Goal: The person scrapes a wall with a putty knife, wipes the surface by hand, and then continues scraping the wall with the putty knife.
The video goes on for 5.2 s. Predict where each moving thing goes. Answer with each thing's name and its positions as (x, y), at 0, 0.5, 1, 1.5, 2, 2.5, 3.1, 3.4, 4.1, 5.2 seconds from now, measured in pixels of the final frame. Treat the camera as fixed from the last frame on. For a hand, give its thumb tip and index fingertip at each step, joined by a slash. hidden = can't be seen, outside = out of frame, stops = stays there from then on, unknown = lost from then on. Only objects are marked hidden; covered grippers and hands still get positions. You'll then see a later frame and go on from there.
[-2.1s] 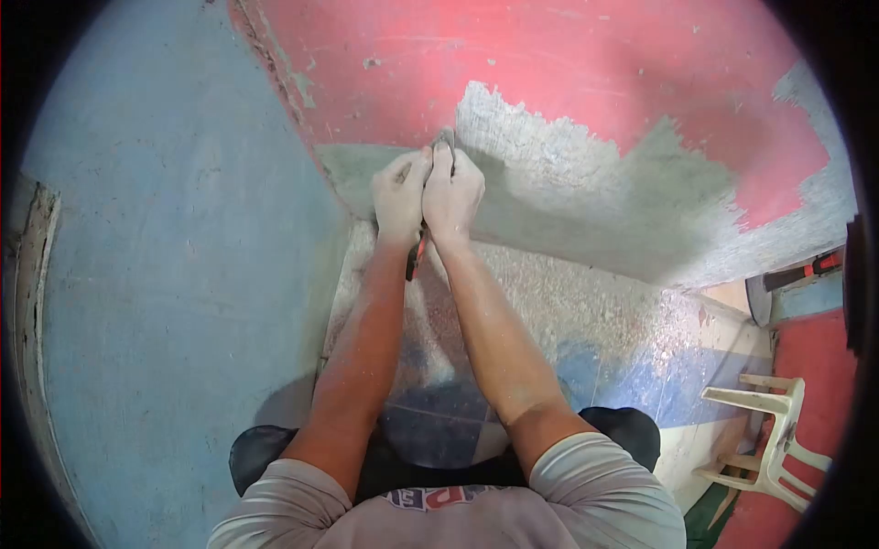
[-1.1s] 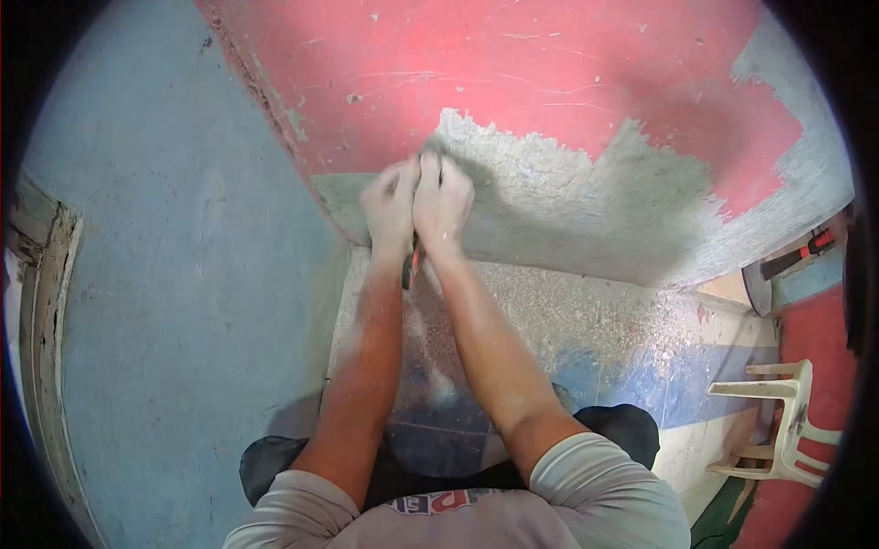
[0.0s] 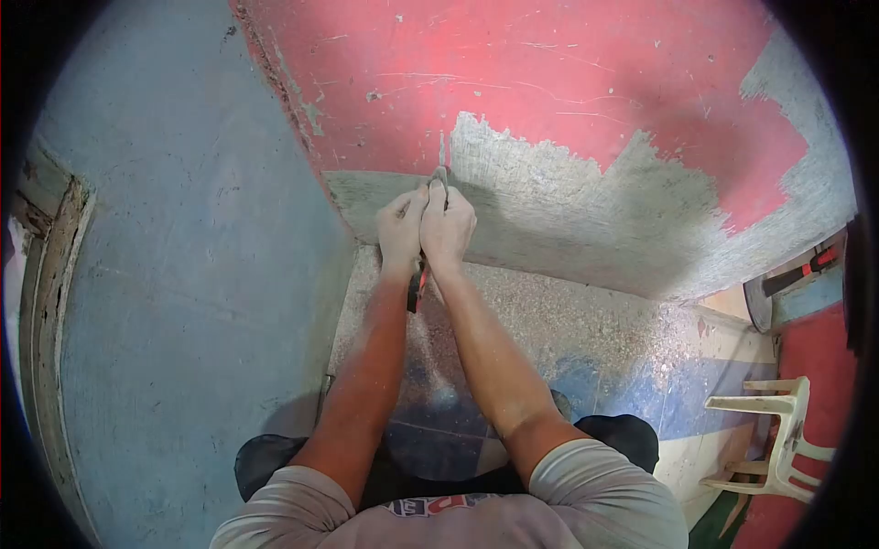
metal putty knife with red and black handle: (424, 239) (426, 214) (428, 191) (431, 198) (426, 205) (431, 234) (433, 262) (431, 249) (430, 217) (433, 248)
left hand: (423, 191)/(426, 191) (423, 156)/(426, 160) (423, 135)/(428, 140) (426, 142)/(431, 139) (424, 144)/(426, 135) (427, 179)/(431, 176) (430, 213)/(434, 213) (428, 203)/(430, 203) (429, 175)/(434, 176) (431, 204)/(436, 205)
right hand: (439, 182)/(432, 198) (442, 146)/(437, 165) (443, 124)/(436, 147) (444, 130)/(437, 151) (441, 137)/(433, 158) (444, 171)/(436, 185) (445, 196)/(442, 217) (442, 192)/(440, 210) (446, 163)/(442, 181) (446, 194)/(441, 212)

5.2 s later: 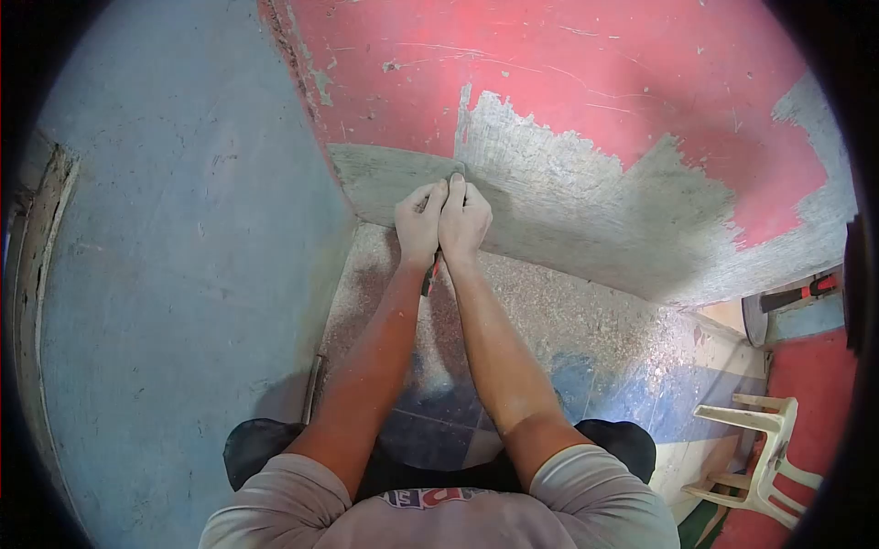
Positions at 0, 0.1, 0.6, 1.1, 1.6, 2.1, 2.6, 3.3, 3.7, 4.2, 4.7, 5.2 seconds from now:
metal putty knife with red and black handle: (439, 232) (440, 234) (444, 219) (445, 218) (451, 190) (452, 169) (446, 170) (489, 294) (475, 303) (459, 263) (430, 238) (429, 243)
left hand: (441, 186)/(446, 187) (441, 187)/(445, 188) (443, 169)/(446, 168) (444, 166)/(447, 167) (452, 127)/(454, 128) (454, 104)/(459, 105) (445, 104)/(452, 105) (595, 190)/(573, 137) (571, 207)/(569, 163) (432, 171)/(398, 151) (426, 195)/(429, 185) (429, 202)/(436, 203)
right hand: (458, 176)/(451, 195) (459, 178)/(452, 196) (462, 156)/(453, 178) (465, 152)/(456, 177) (477, 115)/(466, 142) (478, 90)/(462, 122) (469, 93)/(459, 120) (502, 232)/(501, 244) (501, 239)/(495, 242) (472, 210)/(465, 228) (437, 197)/(430, 203) (442, 204)/(434, 204)

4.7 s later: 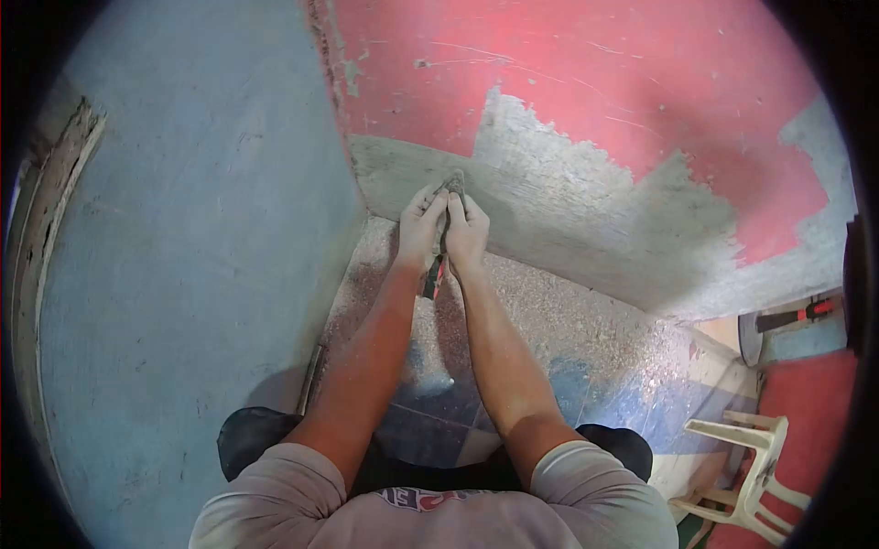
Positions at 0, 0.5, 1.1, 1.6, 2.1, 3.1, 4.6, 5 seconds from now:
metal putty knife with red and black handle: (442, 235) (441, 239) (444, 230) (438, 232) (443, 222) (447, 221) (449, 198) (447, 210)
left hand: (442, 192)/(445, 183) (444, 200)/(450, 201) (447, 188)/(452, 195) (444, 191)/(450, 196) (451, 172)/(455, 180) (447, 176)/(452, 186) (451, 147)/(457, 161) (451, 158)/(454, 171)
right hand: (452, 195)/(444, 200) (457, 201)/(448, 201) (462, 191)/(456, 191) (460, 187)/(455, 189) (466, 175)/(458, 182) (464, 178)/(456, 178) (470, 149)/(462, 157) (469, 161)/(460, 164)

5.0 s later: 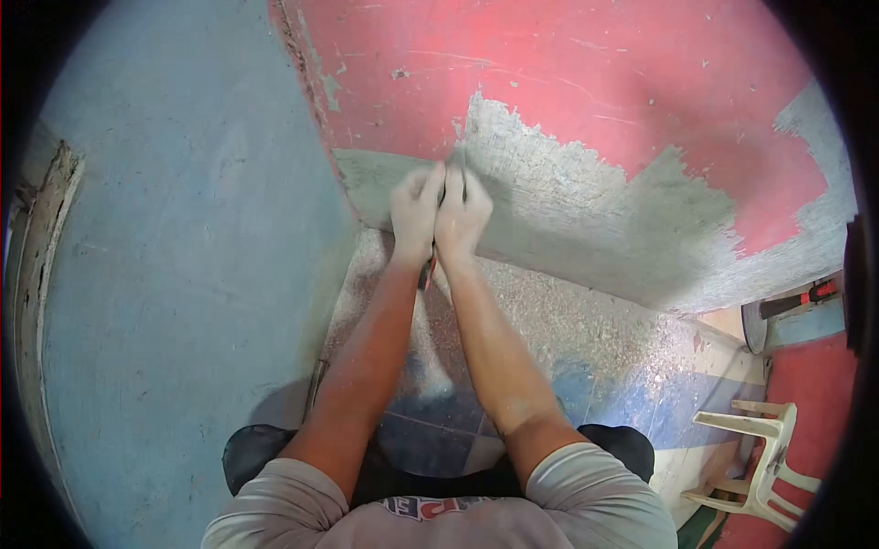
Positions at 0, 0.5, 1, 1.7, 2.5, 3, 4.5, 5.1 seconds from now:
metal putty knife with red and black handle: (437, 221) (432, 227) (437, 204) (451, 203) (628, 232) (501, 247) (489, 254) (475, 259)
left hand: (437, 168)/(442, 181) (436, 173)/(439, 184) (438, 156)/(444, 167) (443, 143)/(438, 151) (504, 72)/(463, 21) (458, 246)/(457, 228) (410, 236)/(414, 235) (475, 268)/(470, 256)
right hand: (456, 170)/(447, 174) (452, 174)/(442, 179) (458, 155)/(448, 162) (474, 154)/(465, 163) (668, 213)/(656, 200) (530, 202)/(512, 186) (521, 263)/(514, 234) (498, 264)/(494, 254)

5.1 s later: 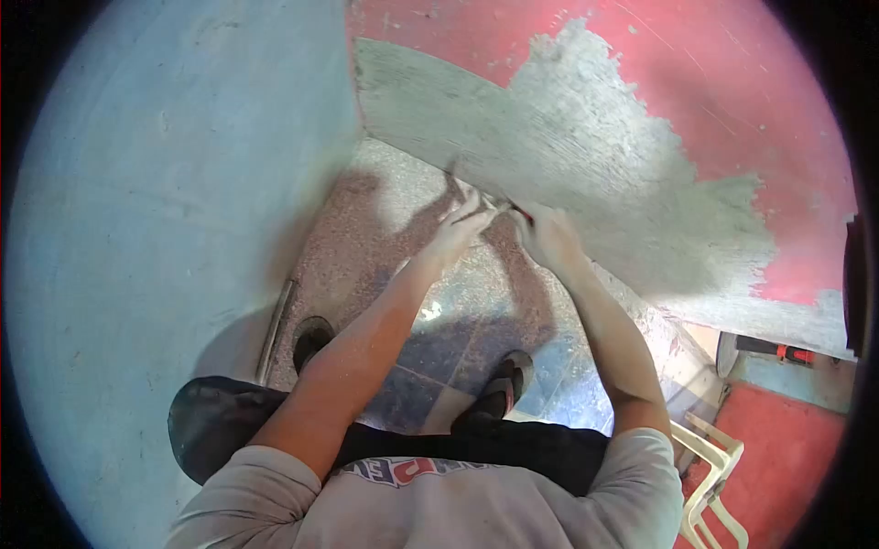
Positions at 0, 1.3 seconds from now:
metal putty knife with red and black handle: (494, 202) (520, 216)
left hand: (493, 213)/(487, 196) (525, 216)/(498, 193)
right hand: (521, 215)/(518, 202) (531, 226)/(530, 219)

